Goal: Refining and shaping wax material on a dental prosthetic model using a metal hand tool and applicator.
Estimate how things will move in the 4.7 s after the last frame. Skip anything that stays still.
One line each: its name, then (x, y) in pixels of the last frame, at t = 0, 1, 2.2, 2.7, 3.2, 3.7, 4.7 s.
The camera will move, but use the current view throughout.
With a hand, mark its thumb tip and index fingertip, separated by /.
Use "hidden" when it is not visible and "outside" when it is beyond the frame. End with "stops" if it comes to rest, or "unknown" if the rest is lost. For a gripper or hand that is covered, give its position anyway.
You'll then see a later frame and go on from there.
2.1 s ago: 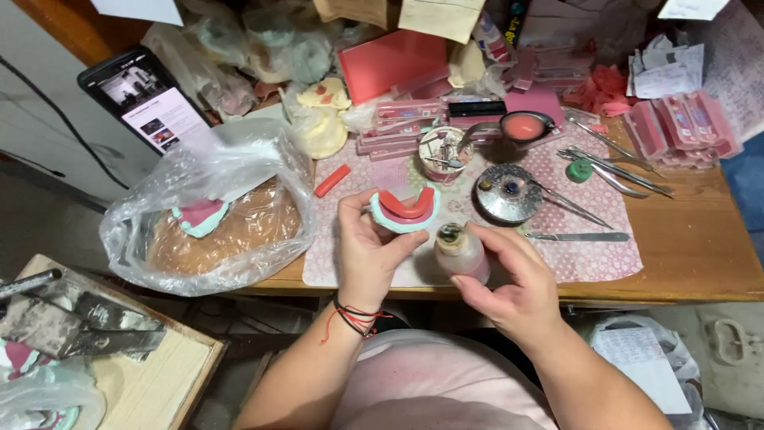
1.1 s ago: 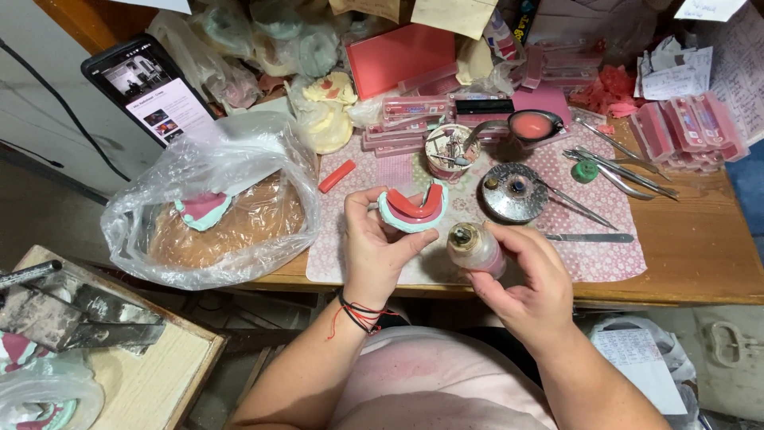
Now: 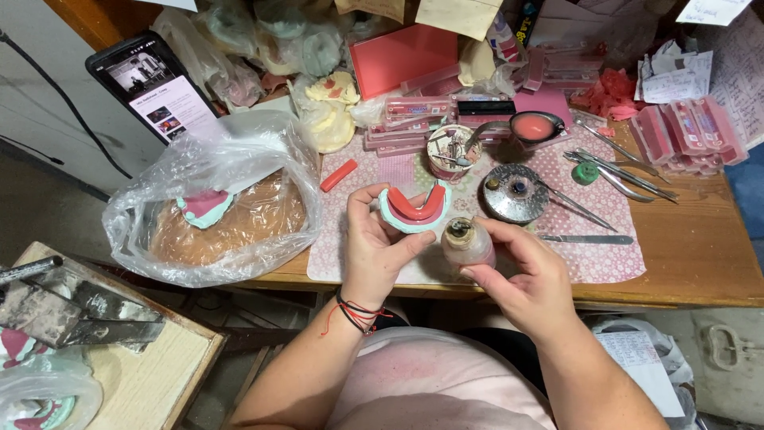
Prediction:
horseshoe-shaped mint dental model with red wax rim: (415, 209) (416, 211) (414, 210) (403, 205) (397, 198) (340, 201) (223, 195)
plastic alcohol torch bottle: (468, 246) (480, 233) (473, 248) (671, 222) (734, 227) (694, 238) (694, 238)
left hand: (435, 237)/(391, 189) (435, 243)/(389, 191) (438, 238)/(392, 200) (417, 232)/(380, 180) (399, 216)/(373, 177) (338, 223)/(313, 181) (201, 214)/(190, 174)
right hand: (459, 268)/(473, 225) (474, 254)/(494, 213) (471, 268)/(484, 230) (644, 234)/(688, 206) (725, 238)/(754, 216) (630, 266)/(645, 263) (275, 404)/(263, 386)

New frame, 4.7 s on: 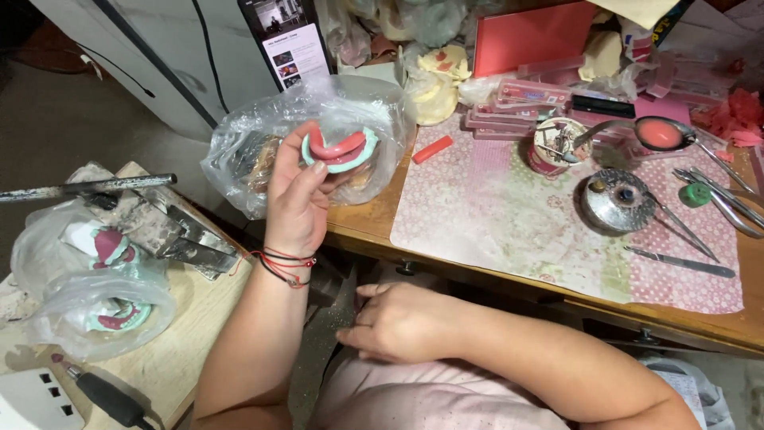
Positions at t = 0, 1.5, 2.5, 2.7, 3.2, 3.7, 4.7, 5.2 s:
horseshoe-shaped mint dental model with red wax rim: (339, 149) (402, 185) (446, 205) (444, 205) stops
left hand: (322, 163)/(310, 124) (403, 197)/(398, 142) (435, 202)/(451, 171) (420, 213)/(445, 204) (418, 213)/(443, 210) (421, 210)/(444, 209) (414, 217)/(438, 207) (412, 213)/(433, 210)
right hand: (357, 357)/(342, 338) (500, 147)/(494, 131) (493, 164)/(483, 156) (489, 199)/(476, 197) (484, 209)/(475, 207) (482, 210)/(476, 208) (490, 205)/(471, 200) (485, 214)/(477, 210)

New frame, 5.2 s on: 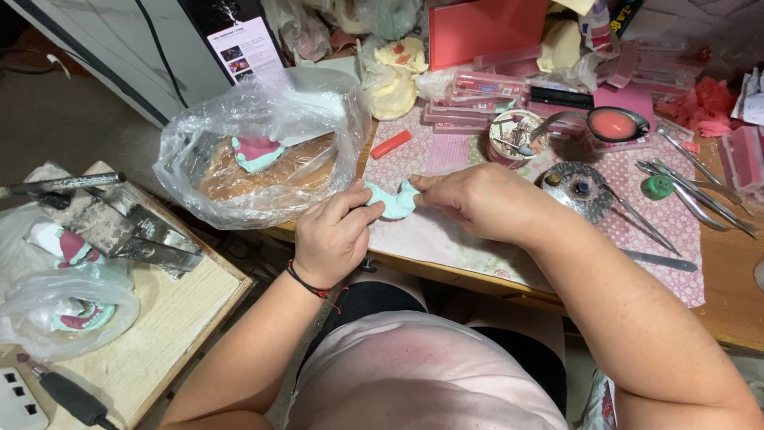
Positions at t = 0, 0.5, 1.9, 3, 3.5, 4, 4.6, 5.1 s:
mint dental model with purple palate plate: (258, 152) (258, 152) (258, 152) (258, 152) (258, 152) (258, 146) (258, 163) (378, 213)
red wax stick: (390, 143) (390, 143) (390, 143) (390, 143) (390, 143) (384, 145) (418, 154) (537, 228)
left hand: (361, 212)/(383, 209) (362, 212)/(383, 210) (356, 213)/(380, 196) (352, 211)/(376, 194) (245, 165)/(254, 155) (257, 146)/(231, 123) (251, 163)/(247, 134) (397, 217)/(378, 198)
right hand: (432, 212)/(425, 209) (433, 214)/(424, 209) (428, 199)/(399, 191) (444, 186)/(438, 175) (437, 176)/(433, 171) (404, 146)/(384, 136) (429, 169)/(429, 155) (548, 242)/(541, 222)

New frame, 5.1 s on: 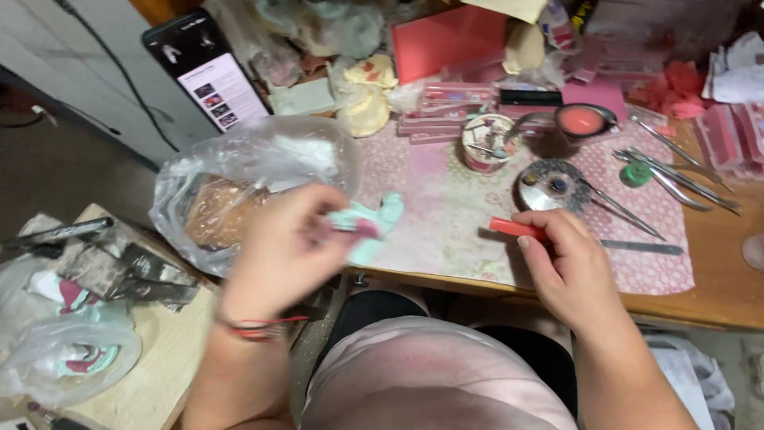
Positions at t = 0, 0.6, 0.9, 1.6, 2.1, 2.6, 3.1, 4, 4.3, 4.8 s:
mint dental model with purple palate plate: (356, 232) (466, 246) (466, 245) (467, 245) (468, 246) (472, 247) (457, 224) stops
red wax stick: (516, 228) (500, 228) (489, 226) (483, 227) (480, 227) (491, 230) (557, 258) (574, 248) stops
metal scalpel: (636, 246) (636, 246) (636, 246) (636, 246) (636, 246) (636, 246) (636, 246) (648, 257) (583, 268) (582, 264)
left hand: (372, 234)/(352, 218) (464, 235)/(460, 226) (464, 235)/(467, 217) (465, 235)/(472, 220) (466, 233)/(471, 223) (463, 233)/(467, 212) (518, 248)/(530, 234) (558, 255)/(542, 256) stops
right hand: (528, 241)/(519, 222) (498, 234)/(496, 216) (490, 231)/(485, 215) (485, 233)/(480, 218) (491, 237)/(483, 216) (505, 235)/(494, 218) (565, 258)/(547, 250) (665, 283)/(656, 261) (589, 296)/(589, 272) (594, 298)/(584, 271)

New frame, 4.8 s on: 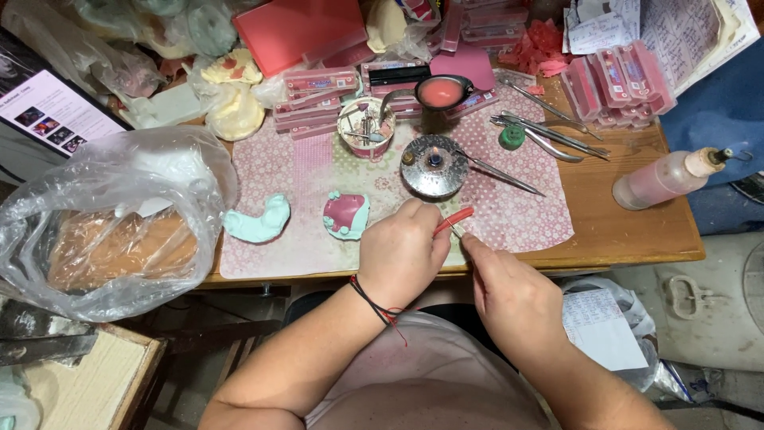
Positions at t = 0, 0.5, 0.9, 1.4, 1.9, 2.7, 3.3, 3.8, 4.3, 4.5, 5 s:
red wax stick: (454, 220) (453, 219) (453, 217) (428, 232) (434, 246) (441, 258) (437, 249) (436, 243) (430, 255) (421, 258) (441, 155)
metal scalpel: (461, 233) (457, 233) (456, 231) (488, 219) (506, 223) stops
left hand: (443, 228)/(428, 233) (443, 228)/(429, 230) (442, 228)/(429, 233) (427, 234)/(432, 229) (438, 246)/(442, 235) (446, 251)/(444, 245) (438, 249)/(437, 244) (425, 247)/(429, 236) (426, 254)/(427, 255) (417, 254)/(419, 258) (357, 244)/(320, 200)
right hand: (483, 262)/(468, 238) (479, 271)/(467, 241) (476, 266)/(467, 240) (501, 228)/(500, 218) (447, 241)/(437, 250) (449, 250)/(445, 255) (446, 241)/(438, 248) (446, 258)/(440, 222) (437, 256)/(434, 249) (427, 258)/(424, 251) (440, 165)/(449, 145)

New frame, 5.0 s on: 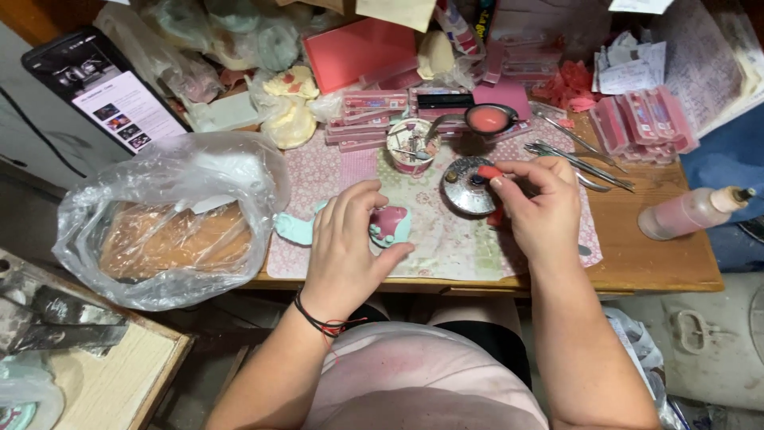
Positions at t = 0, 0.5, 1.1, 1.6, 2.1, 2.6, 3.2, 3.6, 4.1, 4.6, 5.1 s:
mint dental model with purple palate plate: (389, 225) (388, 223) (409, 233) (407, 234) (406, 234) (405, 235) (402, 234) (408, 238) stops
red wax stick: (489, 172) (483, 168) (435, 210) (420, 217) (417, 218) (415, 220) (414, 219) (413, 219) (418, 222) (425, 243) (416, 250)
short red wax piece: (495, 217) (495, 217) (495, 217) (495, 217) (495, 217) (495, 217) (495, 217) (495, 217) (495, 217) (494, 213) (521, 217)
left hand: (407, 248)/(382, 204) (398, 248)/(386, 229) (413, 259)/(408, 236) (410, 255)/(410, 239) (410, 256)/(407, 243) (410, 253)/(407, 240) (409, 252)/(407, 240) (410, 264)/(398, 216) (419, 262)/(403, 203) (420, 269)/(404, 188) (413, 262)/(414, 189)
right hand: (488, 181)/(498, 163) (477, 179)/(492, 160) (438, 217)/(443, 200) (421, 224)/(423, 216) (417, 224)/(418, 217) (420, 230)/(422, 207) (410, 222)/(410, 217) (425, 225)/(427, 198) (521, 222)/(523, 219) (483, 222)/(505, 212) (523, 229)/(532, 215)

